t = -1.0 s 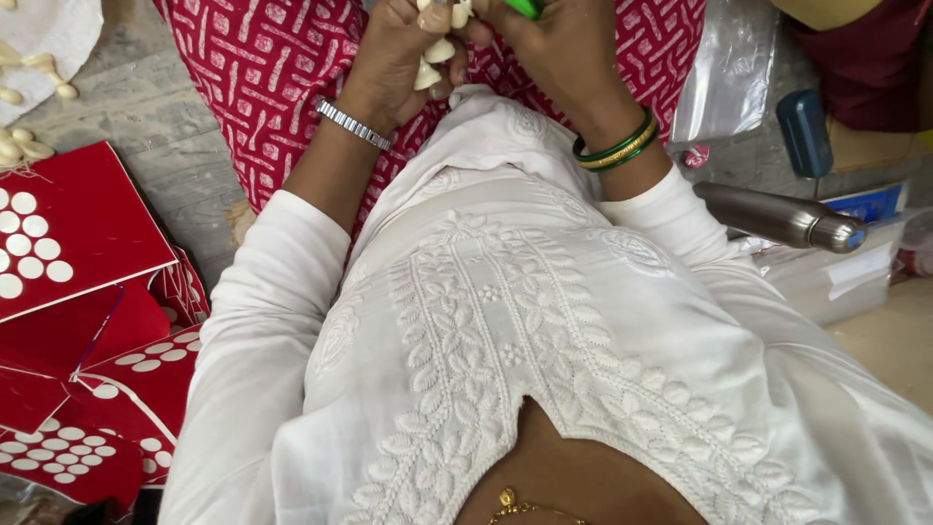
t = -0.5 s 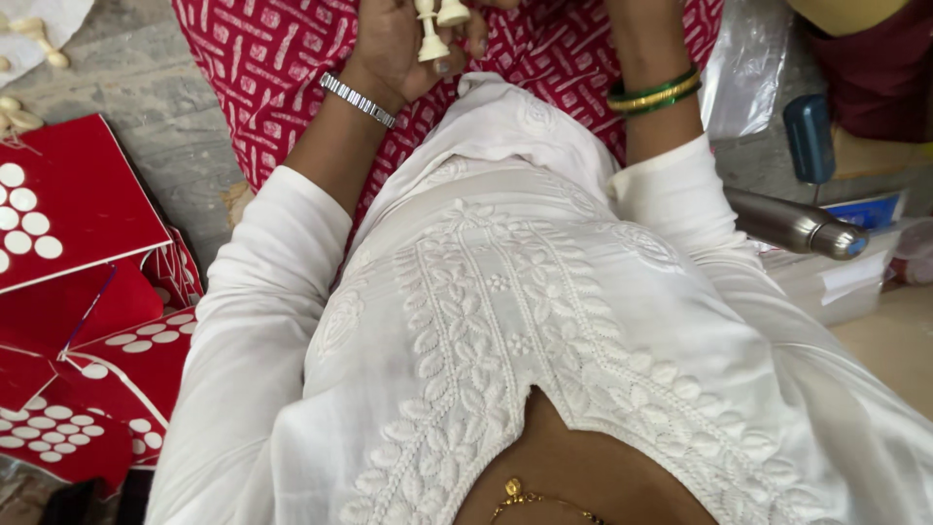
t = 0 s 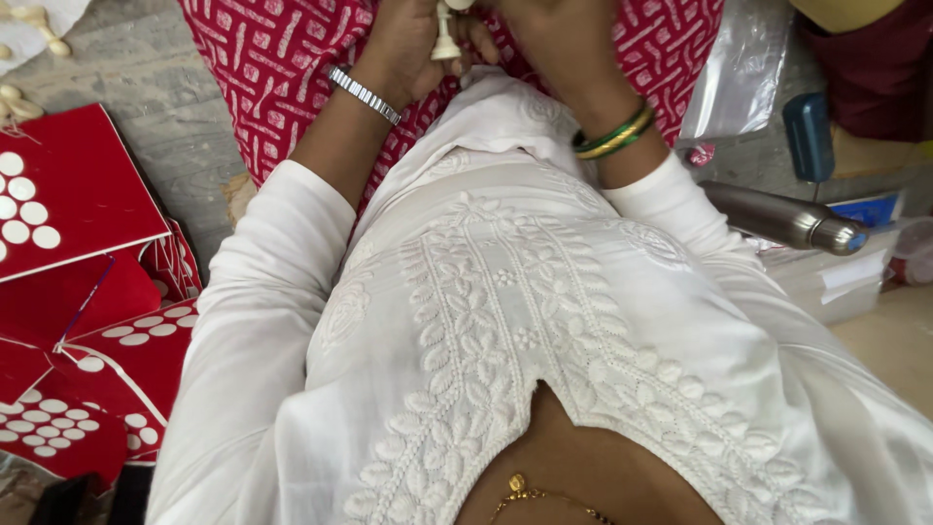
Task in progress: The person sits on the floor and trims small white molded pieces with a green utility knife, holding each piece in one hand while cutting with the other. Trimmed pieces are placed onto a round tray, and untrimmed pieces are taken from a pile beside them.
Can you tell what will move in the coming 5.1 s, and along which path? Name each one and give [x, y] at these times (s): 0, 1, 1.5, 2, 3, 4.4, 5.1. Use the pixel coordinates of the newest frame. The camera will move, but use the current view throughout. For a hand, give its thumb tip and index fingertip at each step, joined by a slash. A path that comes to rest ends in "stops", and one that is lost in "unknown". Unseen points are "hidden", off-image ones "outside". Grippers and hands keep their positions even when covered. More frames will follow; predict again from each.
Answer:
bunch of white chess pieces: [448, 26] outside outside outside outside [441, 13] hidden
right hand: outside outside outside outside outside [445, 8]/[448, 1] unknown

